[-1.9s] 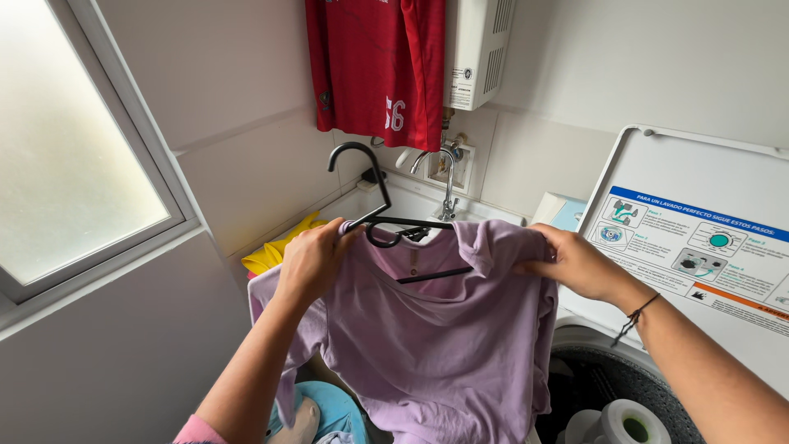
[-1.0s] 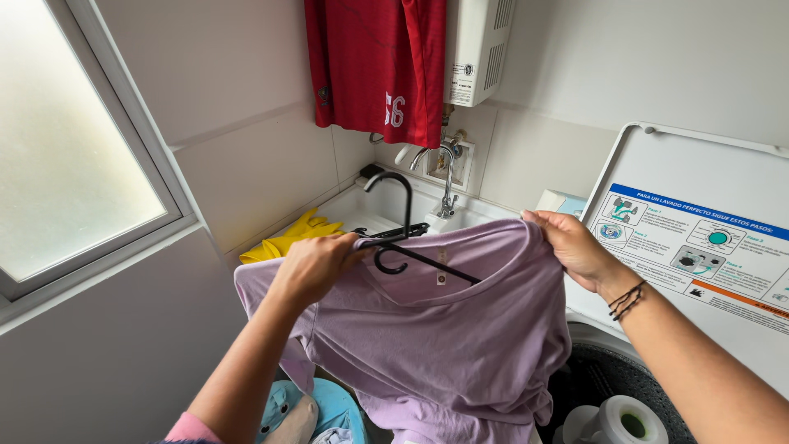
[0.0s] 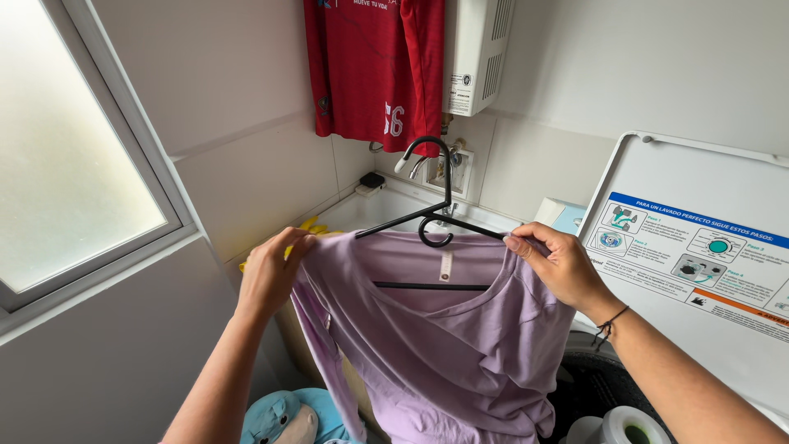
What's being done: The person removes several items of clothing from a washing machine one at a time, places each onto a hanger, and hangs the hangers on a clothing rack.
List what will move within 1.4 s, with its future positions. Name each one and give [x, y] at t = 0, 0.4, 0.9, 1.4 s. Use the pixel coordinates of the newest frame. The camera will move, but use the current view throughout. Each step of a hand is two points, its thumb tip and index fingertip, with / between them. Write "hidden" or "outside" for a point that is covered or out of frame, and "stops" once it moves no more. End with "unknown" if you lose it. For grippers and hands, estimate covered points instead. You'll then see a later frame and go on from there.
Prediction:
black plastic hanger: [438, 217] [457, 200] [419, 237] [386, 199]
left hand: [312, 241]/[312, 237] [294, 253]/[288, 250] [413, 230]/[403, 237] [380, 194]/[372, 203]
right hand: [509, 239]/[505, 243] [530, 231]/[527, 235] [487, 247]/[485, 249] [515, 263]/[519, 255]

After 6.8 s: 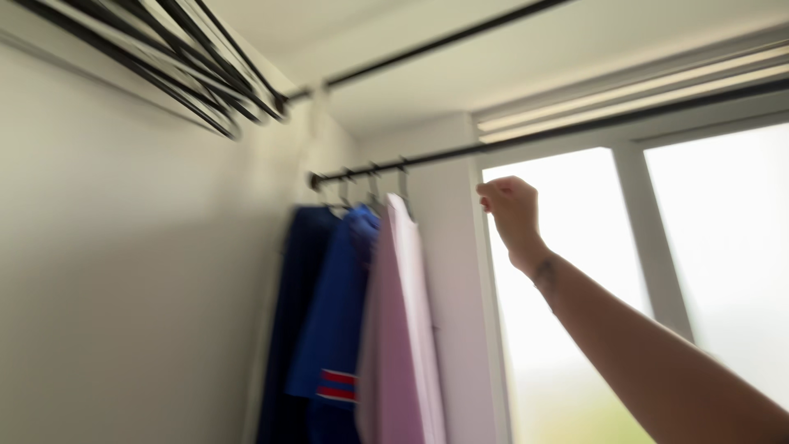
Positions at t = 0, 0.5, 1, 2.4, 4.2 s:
right hand: [484, 190]/[484, 194] outside unknown

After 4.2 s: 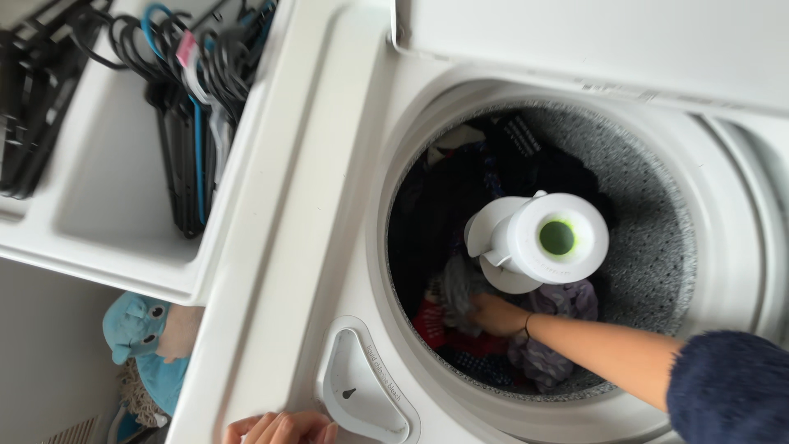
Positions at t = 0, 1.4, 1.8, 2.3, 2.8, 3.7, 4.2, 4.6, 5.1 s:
lilac floral pants: [555, 327] [500, 335] [521, 292] [496, 392] outside hidden hidden hidden hidden
left hand: [321, 416]/[319, 430] [387, 393]/[378, 375] [490, 389]/[450, 322] [382, 252]/[423, 263] unknown
right hand: [472, 317]/[469, 318] [527, 320]/[534, 318] [602, 234]/[577, 233] [692, 317]/[579, 189] unknown

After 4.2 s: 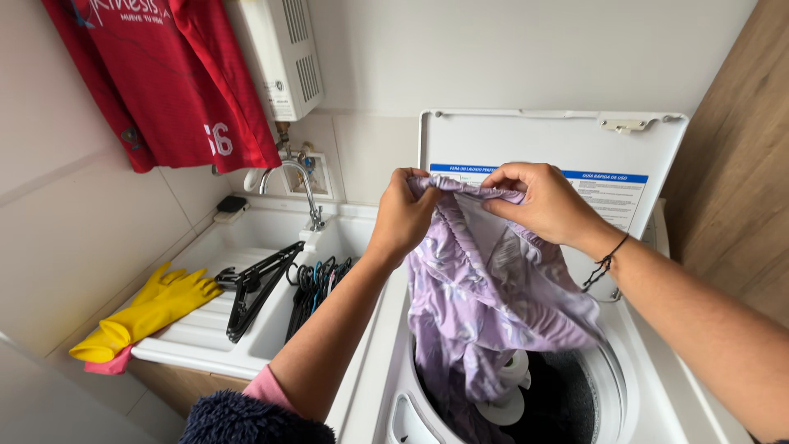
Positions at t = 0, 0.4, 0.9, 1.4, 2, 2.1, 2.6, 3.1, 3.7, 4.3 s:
lilac floral pants: [481, 290] [463, 260] [436, 255] [406, 132] [365, 114] [359, 95] [307, 96] [322, 187] [341, 364] [352, 414]
left hand: [436, 193]/[426, 181] [420, 172]/[404, 168] [289, 153]/[305, 146] outside outside outside outside [120, 4]/[139, 34] [251, 351]/[246, 349] [282, 393]/[269, 390]
right hand: [482, 204]/[482, 191] [522, 198]/[509, 185] [559, 192]/[545, 178] [604, 5]/outside outside outside outside [429, 40]/[433, 20] [412, 240]/[406, 225] [406, 306]/[404, 286]

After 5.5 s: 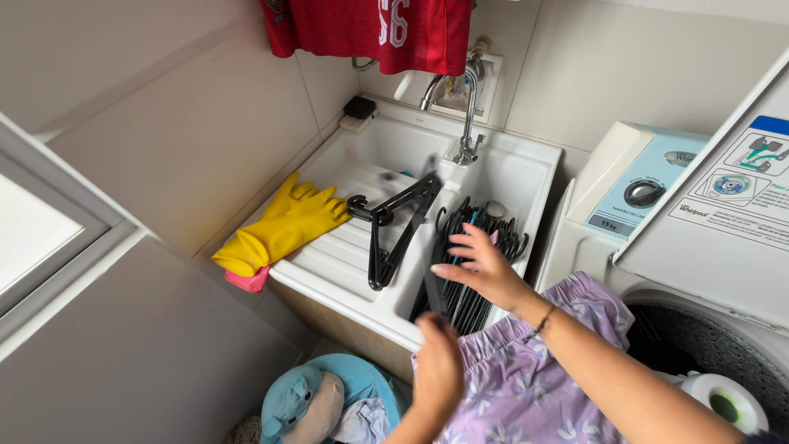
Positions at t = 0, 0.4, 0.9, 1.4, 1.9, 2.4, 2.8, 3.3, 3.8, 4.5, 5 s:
lilac floral pants: [524, 376] [529, 384] [542, 406] [529, 415] [529, 416] [528, 411] [532, 407] [554, 415] [569, 434] [562, 441] outside
black plastic hanger: [435, 277] [528, 202] [518, 200] [492, 234] [544, 209] [527, 269] [570, 278] [584, 273] [606, 289] [600, 311] [590, 318]
left hand: [444, 324]/[445, 326] [478, 352]/[452, 322] [494, 376]/[497, 358] [469, 356]/[479, 349] [472, 344]/[480, 340] [471, 352]/[455, 331] [422, 363]/[407, 345] [420, 328]/[423, 309] [480, 314]/[471, 300] [469, 332]/[459, 287] [507, 341]/[490, 285]
right hand: [445, 265]/[463, 226] [538, 203]/[522, 211] [536, 189]/[520, 205] [520, 212]/[507, 243] [579, 182]/[530, 215] [548, 242]/[552, 278] [592, 258]/[601, 292] [609, 260]/[647, 292] [630, 263]/[651, 309] [614, 290]/[634, 334] [603, 295]/[624, 336]

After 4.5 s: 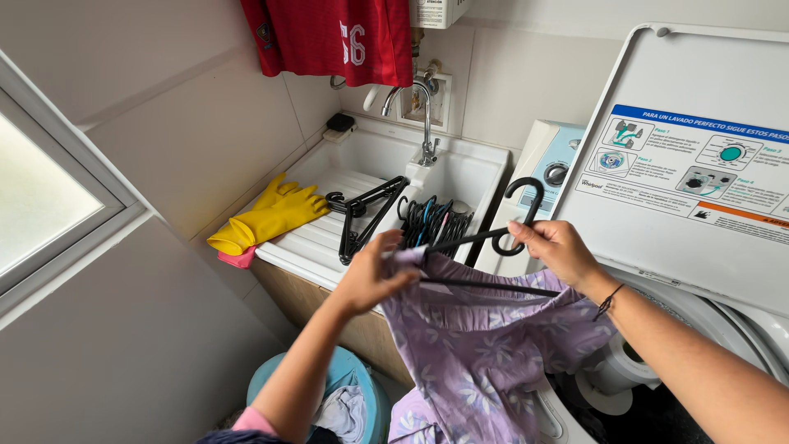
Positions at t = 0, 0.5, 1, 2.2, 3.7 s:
lilac floral pants: [481, 352] [473, 350] [464, 338] [452, 329] [450, 302]
black plastic hanger: [503, 244] [489, 244] [478, 231] [449, 218] [435, 183]
left hand: [407, 268]/[402, 236] [428, 263]/[418, 225] [430, 237]/[441, 218] [409, 229]/[417, 211] [389, 195]/[396, 174]
right hand: [511, 226]/[528, 260] [499, 227]/[516, 257] [543, 232]/[539, 253] [533, 262]/[540, 252] [524, 227]/[532, 212]

